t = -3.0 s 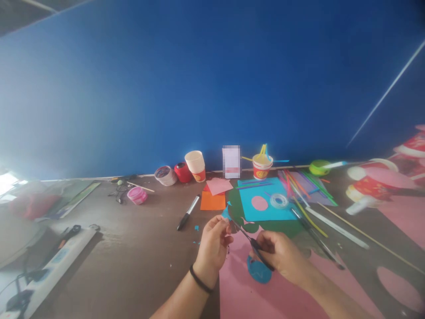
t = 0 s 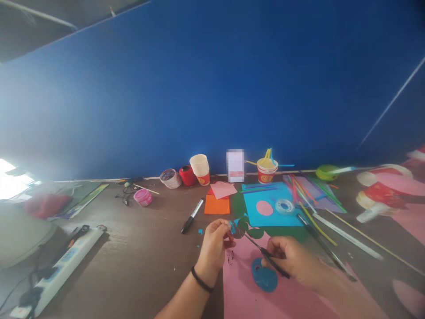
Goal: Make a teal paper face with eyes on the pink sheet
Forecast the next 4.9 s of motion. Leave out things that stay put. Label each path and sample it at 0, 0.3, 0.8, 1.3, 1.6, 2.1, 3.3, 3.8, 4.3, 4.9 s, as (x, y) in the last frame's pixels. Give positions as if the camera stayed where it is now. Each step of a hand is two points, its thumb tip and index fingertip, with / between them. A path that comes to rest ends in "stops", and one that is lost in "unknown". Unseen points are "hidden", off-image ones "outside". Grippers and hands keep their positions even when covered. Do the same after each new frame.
left hand: (231, 226)/(229, 229) (227, 219)/(225, 222) (227, 219)/(226, 221) (228, 220)/(226, 222) (227, 219)/(226, 222) (229, 220)/(227, 224) (231, 221)/(230, 226) stops

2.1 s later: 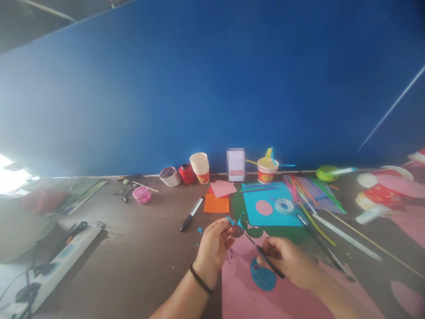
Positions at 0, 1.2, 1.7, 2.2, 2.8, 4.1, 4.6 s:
black-handled scissors: (258, 248) (258, 248) (259, 248) (262, 248) (264, 249) (267, 236) (271, 234)
small teal paper piece: (231, 222) (233, 223) (233, 223) (233, 224) (234, 227) (261, 251) (256, 243)
left hand: (229, 218)/(227, 223) (230, 220)/(229, 225) (231, 221)/(229, 225) (231, 222)/(231, 226) (232, 226)/(231, 226) (258, 247)/(259, 248) (252, 236)/(256, 236)
right hand: (254, 256)/(269, 261) (254, 258)/(270, 262) (256, 258)/(271, 260) (260, 258)/(273, 260) (263, 260)/(276, 261) (263, 249)/(259, 245) (260, 246)/(264, 241)

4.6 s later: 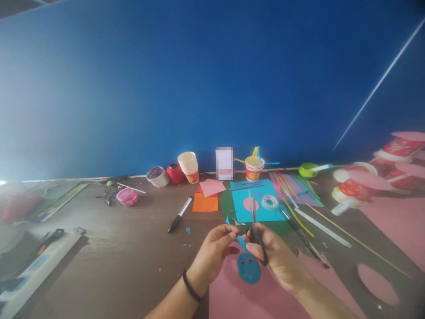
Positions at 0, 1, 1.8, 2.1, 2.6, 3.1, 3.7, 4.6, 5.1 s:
black-handled scissors: (255, 230) (246, 237) (243, 246) (243, 246) (243, 245) (244, 245) (244, 245) (247, 246) (249, 247)
small teal paper piece: (241, 240) (226, 223) (224, 223) (223, 223) (223, 222) (223, 222) (223, 223) (225, 225) (225, 227)
left hand: (237, 234)/(241, 234) (226, 224)/(225, 231) (224, 224)/(224, 230) (224, 224)/(224, 231) (224, 224)/(224, 231) (224, 224)/(224, 232) (224, 224)/(223, 232) (225, 227)/(222, 233) (225, 228)/(222, 233)
right hand: (244, 243)/(248, 238) (241, 253)/(253, 247) (238, 252)/(250, 256) (239, 252)/(250, 255) (239, 252)/(250, 256) (238, 252)/(251, 255) (237, 255)/(251, 255) (241, 256)/(255, 255) (245, 258)/(257, 255)

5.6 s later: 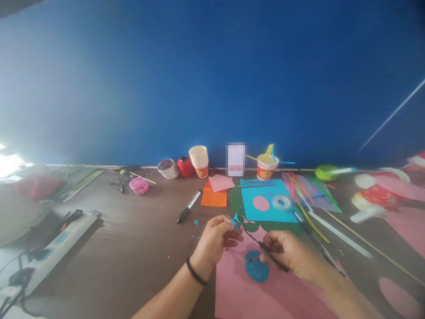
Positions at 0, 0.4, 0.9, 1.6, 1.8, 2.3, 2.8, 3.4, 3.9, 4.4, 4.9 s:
black-handled scissors: (260, 245) (262, 245) (264, 246) (252, 244) (252, 244) (252, 243) (252, 244) (246, 243) (248, 240) (278, 229) (332, 269)
small teal paper piece: (234, 224) (234, 227) (235, 230) (220, 208) (221, 210) (222, 210) (221, 210) (224, 212) (223, 212) (225, 213) (238, 222)
left hand: (234, 226)/(230, 227) (234, 229)/(231, 228) (235, 231)/(232, 230) (221, 209)/(220, 210) (223, 211)/(223, 212) (223, 211)/(225, 212) (224, 211)/(225, 212) (228, 214)/(231, 213) (225, 214)/(226, 215) (227, 213)/(224, 217) (238, 223)/(235, 227)
right hand: (257, 257)/(270, 255) (259, 259)/(273, 256) (262, 260)/(275, 256) (253, 252)/(260, 263) (252, 249)/(258, 260) (252, 250)/(259, 260) (252, 249)/(258, 259) (249, 248)/(247, 259) (249, 245)/(250, 256) (281, 235)/(291, 237) (345, 284)/(356, 292)

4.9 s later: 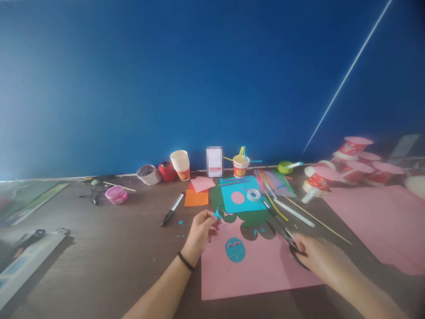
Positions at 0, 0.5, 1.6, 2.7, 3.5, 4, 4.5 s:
black-handled scissors: (290, 241) (296, 250) stops
small teal paper piece: (218, 216) (223, 222) (233, 228) (233, 232) stops
black and white marker: (174, 207) (174, 207) (174, 207) (174, 207) (174, 207) (179, 202) (246, 228)
left hand: (218, 217)/(215, 221) (225, 224)/(226, 230) (225, 226)/(228, 225) (231, 238)/(230, 239) (236, 267)/(234, 244) (180, 209)/(176, 204) (226, 235)/(231, 238)
right hand: (298, 251)/(305, 254) (301, 253)/(303, 257) (236, 227)/(239, 235) (238, 228)/(243, 239) (244, 230)/(234, 231) (241, 229)/(236, 231) (238, 230)/(229, 222)

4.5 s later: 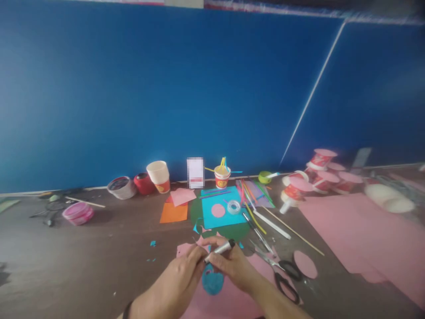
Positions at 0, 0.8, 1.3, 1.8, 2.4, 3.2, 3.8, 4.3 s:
black and white marker: (220, 251) (244, 245) (270, 201) (289, 167) (268, 167) (279, 170) (290, 174) (322, 223)
black marker cap: hidden (225, 259) (192, 254) (144, 226) (145, 224) (148, 225) (158, 230) (154, 229)
left hand: (199, 259)/(206, 263) (232, 265)/(229, 258) (203, 257)/(206, 258) (151, 224)/(148, 216) (154, 221)/(148, 213) (157, 222)/(153, 216) (161, 230)/(164, 219) (187, 256)/(189, 249)
right hand: (211, 255)/(204, 244) (237, 230)/(235, 248) unknown

